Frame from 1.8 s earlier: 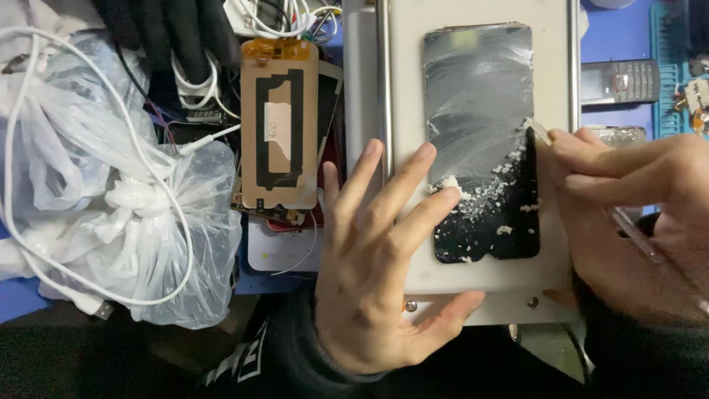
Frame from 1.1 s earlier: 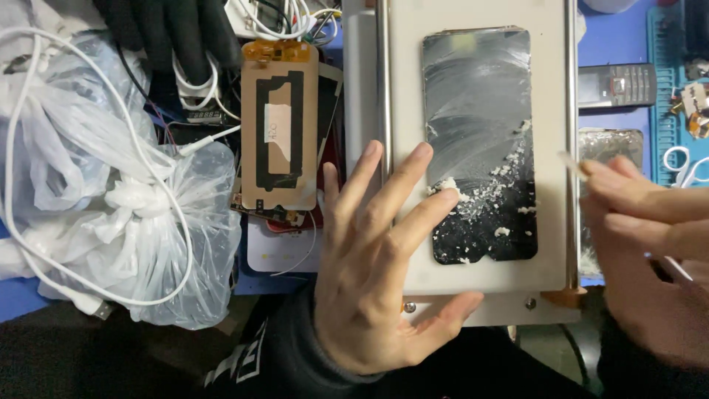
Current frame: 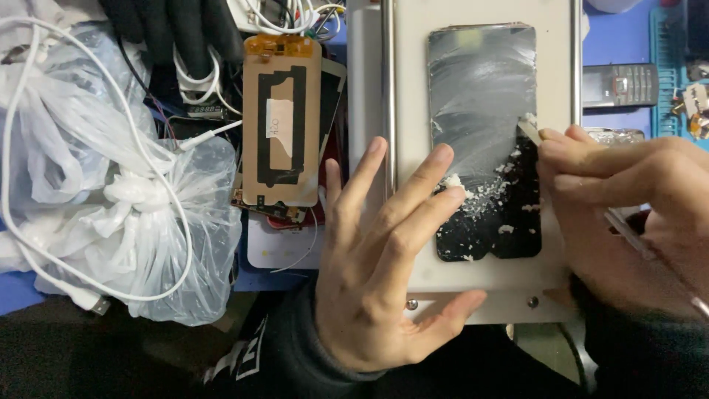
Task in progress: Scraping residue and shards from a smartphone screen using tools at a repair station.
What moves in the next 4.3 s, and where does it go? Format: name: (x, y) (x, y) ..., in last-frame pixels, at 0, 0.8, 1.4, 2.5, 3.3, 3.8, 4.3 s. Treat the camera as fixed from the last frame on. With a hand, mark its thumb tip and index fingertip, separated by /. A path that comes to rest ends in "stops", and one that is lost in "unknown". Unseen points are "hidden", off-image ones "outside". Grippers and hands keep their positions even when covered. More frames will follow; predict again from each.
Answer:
thin metal scraper with flat blade: (612, 215) (610, 218) (643, 173) (629, 207) (629, 219) (635, 205) (629, 223)
left hand: (479, 292)/(450, 194) (485, 301)/(460, 208) (502, 299)/(463, 194) (493, 262)/(440, 117) (493, 263)/(452, 118) (494, 265)/(455, 117) (495, 269)/(458, 119)
right hand: (552, 155)/(573, 172) (554, 166)/(540, 174) (593, 172)/(575, 169) (575, 169)/(580, 168) (566, 173)/(571, 176) (562, 150)/(613, 154) (563, 157)/(581, 172)

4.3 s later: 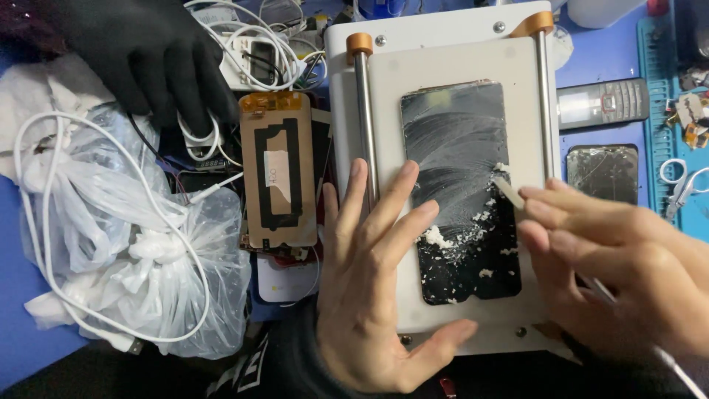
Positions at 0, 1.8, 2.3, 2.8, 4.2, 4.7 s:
thin metal scraper with flat blade: (589, 279) hidden hidden (610, 217) (585, 264) (592, 297)

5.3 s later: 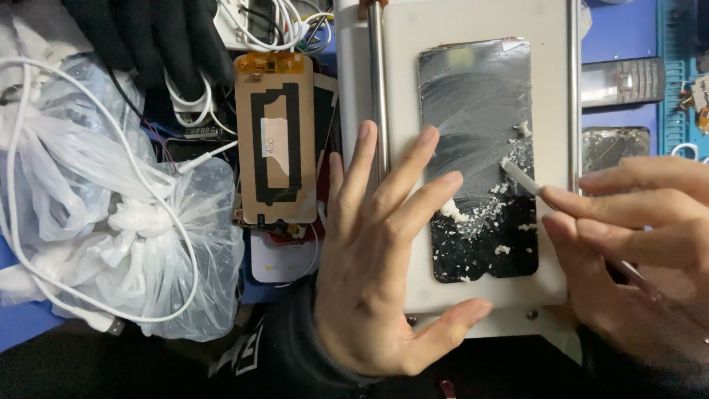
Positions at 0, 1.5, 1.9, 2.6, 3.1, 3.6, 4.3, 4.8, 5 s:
thin metal scraper with flat blade: (608, 254) (613, 307) (605, 271) (600, 271) (605, 266) (607, 269) (604, 266) (602, 259) (624, 277)
right hand: (555, 215)/(565, 218) (565, 266)/(576, 277) (552, 224)/(588, 232) (542, 221)/(587, 242) (551, 223)/(579, 230) (551, 217)/(577, 227) (548, 219)/(578, 236) (546, 211)/(554, 209) (574, 235)/(581, 245)

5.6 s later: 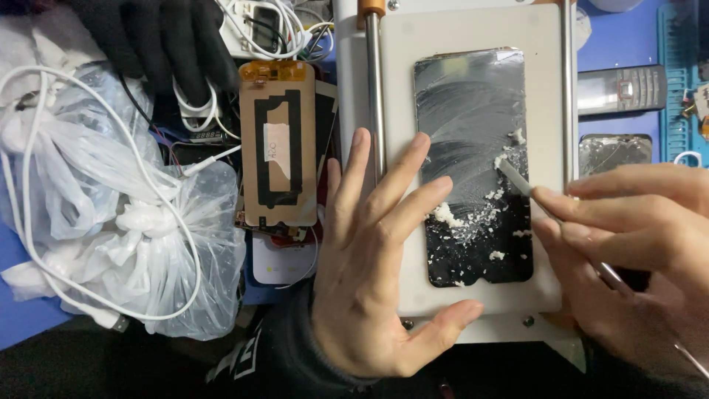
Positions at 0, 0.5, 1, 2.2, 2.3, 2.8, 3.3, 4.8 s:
thin metal scraper with flat blade: (598, 264) (601, 274) (616, 283) (603, 300) (594, 282) (595, 271) (622, 306) (603, 311)
right hand: (546, 228)/(564, 217) (548, 239)/(546, 211) (559, 242)/(584, 236) (550, 263)/(545, 245) (535, 240)/(567, 249) (534, 233)/(570, 232) (563, 277)/(571, 280) (549, 291)/(553, 284)

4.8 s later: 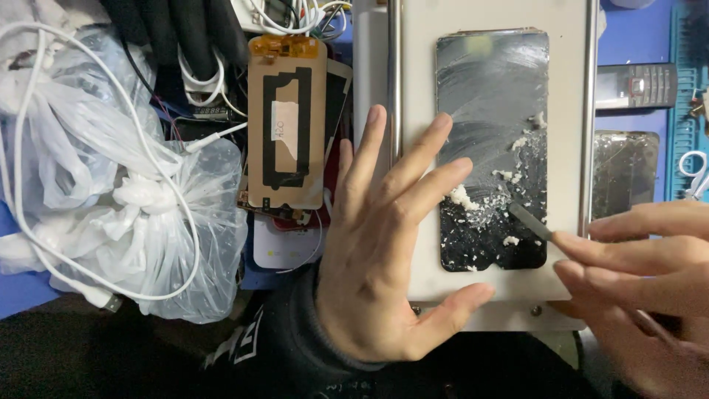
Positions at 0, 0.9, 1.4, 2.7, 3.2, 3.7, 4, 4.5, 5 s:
thin metal scraper with flat blade: (616, 297) (612, 300) (617, 295) (603, 287) (621, 305) (592, 265) (598, 277) (623, 312) (606, 302)
right hand: (560, 277)/(565, 270) (554, 266)/(557, 254) (566, 268)/(559, 254) (536, 246)/(577, 244) (568, 283)/(558, 261) (527, 222)/(561, 223) (533, 229)/(573, 235) (544, 249)/(578, 245) (551, 267)/(583, 261)

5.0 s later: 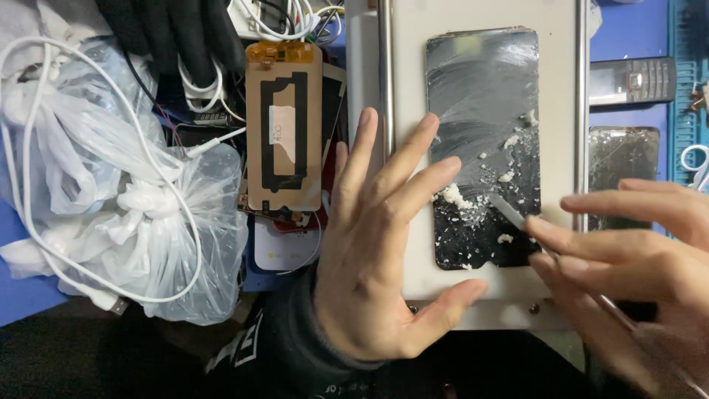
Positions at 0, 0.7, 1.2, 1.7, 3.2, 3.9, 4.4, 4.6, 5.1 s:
thin metal scraper with flat blade: (596, 296) (609, 297) (597, 276) (581, 275) (605, 283) (580, 285) (586, 287) (609, 298) (596, 284)
right hand: (542, 263)/(572, 255) (557, 280)/(566, 279) (555, 266)/(556, 245) (556, 274)/(537, 243) (562, 268)/(553, 242) (553, 258)/(567, 229) (531, 250)/(558, 242) (561, 271)/(560, 279) (545, 258)/(581, 237)

